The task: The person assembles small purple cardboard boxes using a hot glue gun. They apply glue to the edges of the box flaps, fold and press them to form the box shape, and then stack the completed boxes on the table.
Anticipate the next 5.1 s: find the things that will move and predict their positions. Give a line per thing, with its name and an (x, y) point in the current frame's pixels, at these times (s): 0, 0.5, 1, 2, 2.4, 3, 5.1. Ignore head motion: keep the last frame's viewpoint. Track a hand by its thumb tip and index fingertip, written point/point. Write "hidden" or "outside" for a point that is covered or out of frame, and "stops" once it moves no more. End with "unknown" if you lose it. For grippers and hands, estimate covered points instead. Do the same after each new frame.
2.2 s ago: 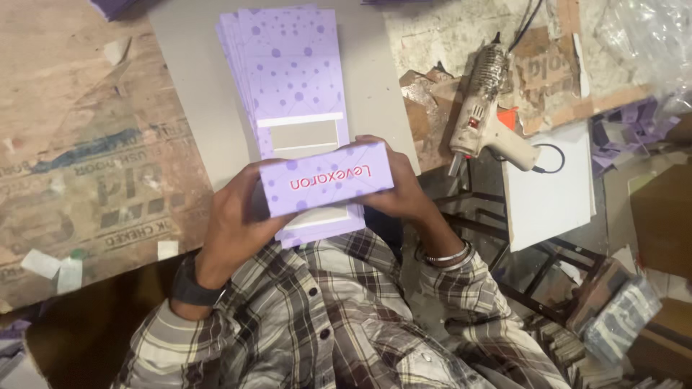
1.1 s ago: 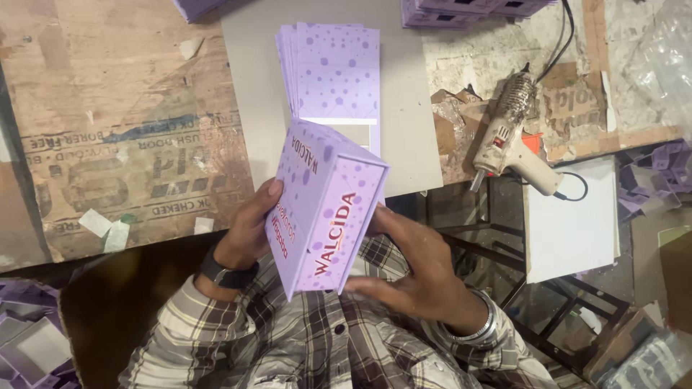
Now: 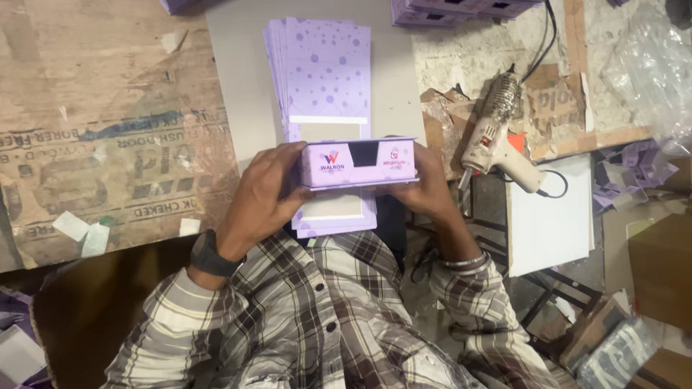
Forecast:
assembled purple printed box: (359, 168) (425, 168) hidden hidden hidden hidden hidden
hot glue gun: (494, 130) (494, 130) (494, 130) (494, 130) (494, 130) (574, 141) (445, 237)
purple notched box tray: hidden hidden hidden outside (151, 152) (241, 179) (366, 137)
left hand: (311, 192)/(300, 143) (327, 191)/(330, 135) (313, 164)/(314, 129) outside (154, 144)/(187, 96) (185, 215)/(186, 199) (324, 170)/(337, 144)
right hand: (380, 183)/(382, 145) (470, 188)/(490, 150) outside (490, 174)/(539, 121) (486, 169)/(528, 115) (540, 162)/(549, 140) (468, 237)/(421, 226)

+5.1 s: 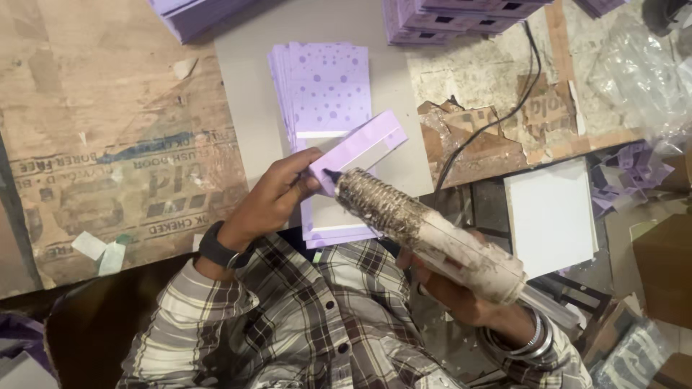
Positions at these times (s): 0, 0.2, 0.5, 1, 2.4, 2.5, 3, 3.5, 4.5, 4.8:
hot glue gun: (438, 240) (436, 239) (448, 256) (500, 231) (527, 134) (525, 121) (515, 129) stops
purple notched box tray: (359, 149) (361, 152) (357, 153) (362, 163) (358, 147) (360, 151) (357, 141) (354, 136) (351, 140) (349, 140)
left hand: (321, 181)/(333, 156) (323, 184)/(334, 162) (320, 181)/(329, 163) (324, 188)/(332, 169) (321, 190)/(322, 177) (324, 188)/(325, 169) (332, 150)/(298, 56) (317, 168)/(302, 122) (313, 171)/(302, 131) (314, 171)/(302, 133)
right hand: (461, 239)/(416, 231) (422, 274)/(413, 254) (434, 299)/(422, 278) (469, 261)/(464, 239) (524, 154)/(541, 132) (522, 162)/(540, 127) (392, 144)/(390, 110) (374, 158)/(375, 126) (373, 159)/(372, 132) (371, 164)/(372, 134)

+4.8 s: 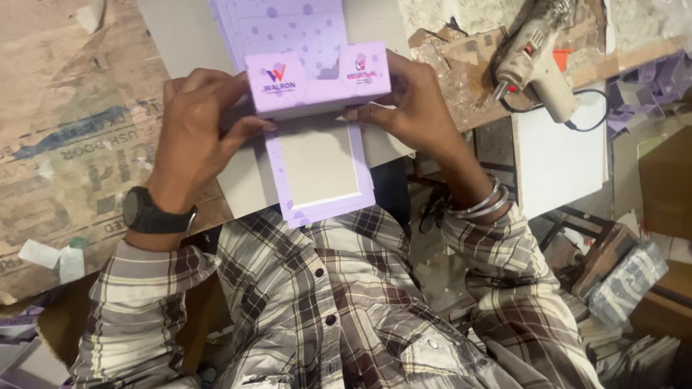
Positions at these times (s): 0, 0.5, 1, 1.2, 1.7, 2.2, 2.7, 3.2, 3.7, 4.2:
hot glue gun: (532, 54) (532, 54) (532, 54) (532, 54) (532, 54) (532, 54) (532, 54) (532, 54) (538, 42) outside
purple notched box tray: (318, 86) (319, 89) (332, 92) (334, 97) (308, 135) (259, 138) (288, 114) (307, 114) (289, 86) (288, 81)
purple dotted box cover: (311, 121) (311, 121) (239, 83) (212, 86) (288, 48) (315, 54) (316, 80) (334, 104) (343, 109) (339, 108)
left hand: (276, 131)/(257, 80) (276, 131)/(259, 86) (277, 140)/(249, 69) (286, 148)/(255, 74) (259, 152)/(253, 104) (251, 147)/(240, 106) (264, 139)/(252, 107) (276, 147)/(259, 110) (273, 132)/(254, 88) (271, 132)/(252, 83)
right hand: (350, 116)/(348, 76) (359, 114)/(351, 79) (353, 115)/(345, 76) (349, 117)/(342, 80) (382, 133)/(345, 81) (333, 133)/(326, 81) (348, 140)/(346, 32) (329, 123)/(327, 65) (536, 91)/(579, 44) (667, 157)/(681, 150)

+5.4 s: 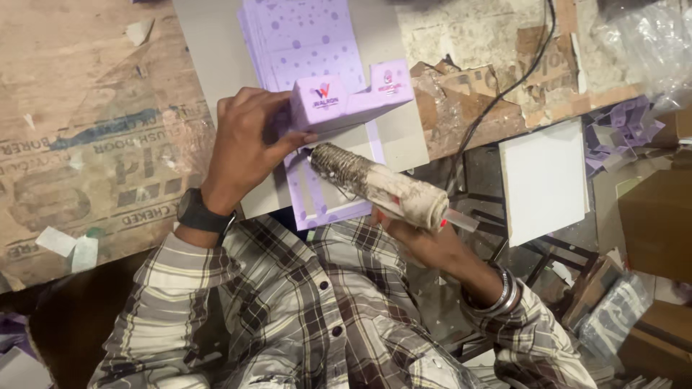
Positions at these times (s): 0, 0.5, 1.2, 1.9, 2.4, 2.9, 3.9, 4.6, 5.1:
hot glue gun: (384, 189) (403, 250) (448, 210) (441, 262) (429, 197) (543, 68) (552, 67) stops
purple notched box tray: (351, 97) (345, 96) (339, 99) (340, 96) (340, 96) (348, 107) (343, 172) (347, 141) (346, 158)
purple dotted box cover: (330, 108) (326, 116) (332, 116) (335, 117) (332, 113) (337, 118) (345, 117) (340, 140) (339, 134)
left hand: (318, 144)/(294, 97) (310, 143)/(289, 99) (307, 145)/(288, 110) (304, 139)/(287, 105) (310, 138)/(285, 105) (320, 141)/(301, 89) (317, 205)/(283, 153) (336, 170)/(319, 114) (300, 176)/(302, 126)
right hand: (380, 219)/(371, 207) (404, 277)/(405, 271) (437, 239)/(428, 215) (431, 288)/(430, 277) (430, 224)/(427, 213) (541, 92)/(553, 74) (382, 178)/(384, 139) (364, 159)/(375, 107) (362, 168)/(367, 125)

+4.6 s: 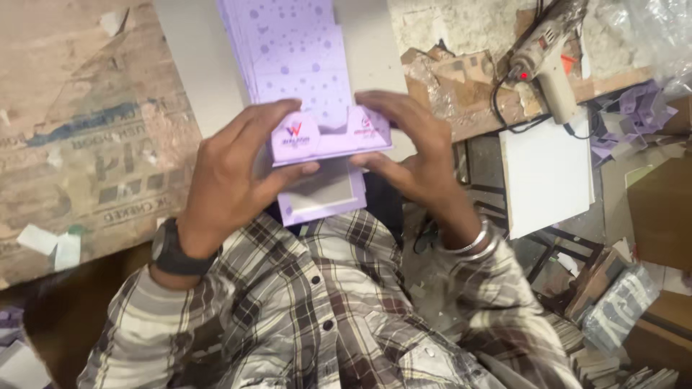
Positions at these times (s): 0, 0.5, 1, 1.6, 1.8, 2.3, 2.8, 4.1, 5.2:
hot glue gun: (544, 54) (544, 54) (544, 54) (544, 54) (544, 54) (544, 54) (544, 54) (544, 54) (555, 45)
purple notched box tray: (330, 136) (333, 153) (330, 85) hidden hidden hidden (333, 215) (335, 166) hidden
purple dotted box cover: (322, 135) (325, 128) (330, 116) (320, 96) (319, 97) (328, 128) (338, 162) (355, 104) (340, 191)
left hand: (318, 167)/(298, 107) (284, 172)/(284, 119) (304, 151)/(266, 116) (289, 64)/(269, 50) (287, 67)/(267, 53) (306, 161)/(257, 86) (312, 210)/(297, 211) (288, 127)/(304, 109) (318, 190)/(296, 180)
right hand: (348, 155)/(361, 98) (351, 163)/(354, 117) (358, 137)/(364, 115) (318, 58)/(330, 50) (327, 55)/(343, 22) (354, 170)/(390, 98) (357, 228)/(360, 203) (337, 189)/(333, 181) (534, 102)/(565, 67)

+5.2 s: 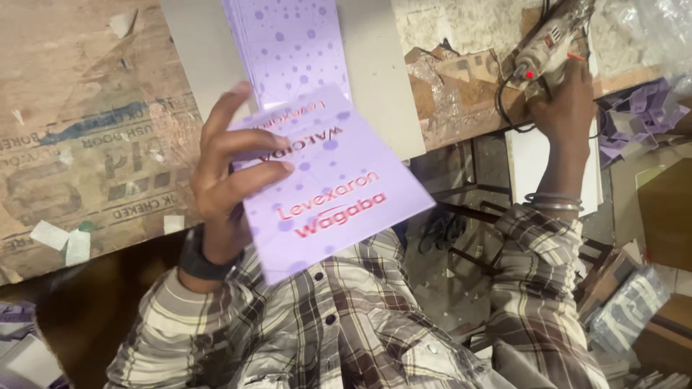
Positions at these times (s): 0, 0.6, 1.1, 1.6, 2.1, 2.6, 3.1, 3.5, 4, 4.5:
hot glue gun: (551, 45) (628, 62) (540, 209) (456, 155) (461, 141) (456, 144) (557, 123) (484, 77) stops
purple dotted box cover: (330, 184) (340, 136) (354, 151) (359, 163) (361, 157) (358, 152) (353, 143) (352, 147) (363, 139) (366, 144)
left hand: (308, 183)/(286, 172) (302, 130)/(287, 135) (314, 136)/(307, 142) (328, 150)/(323, 164) (320, 141)/(320, 159) (319, 138)/(319, 154) (317, 136)/(304, 140) stops
right hand: (534, 103)/(564, 68) (597, 86)/(585, 89) (515, 226)/(504, 200) (446, 189)/(431, 167) (452, 171)/(430, 147) (446, 179)/(429, 154) (548, 144)/(536, 119) (393, 174)/(397, 156) (334, 191)/(335, 175) (351, 198)/(353, 186)

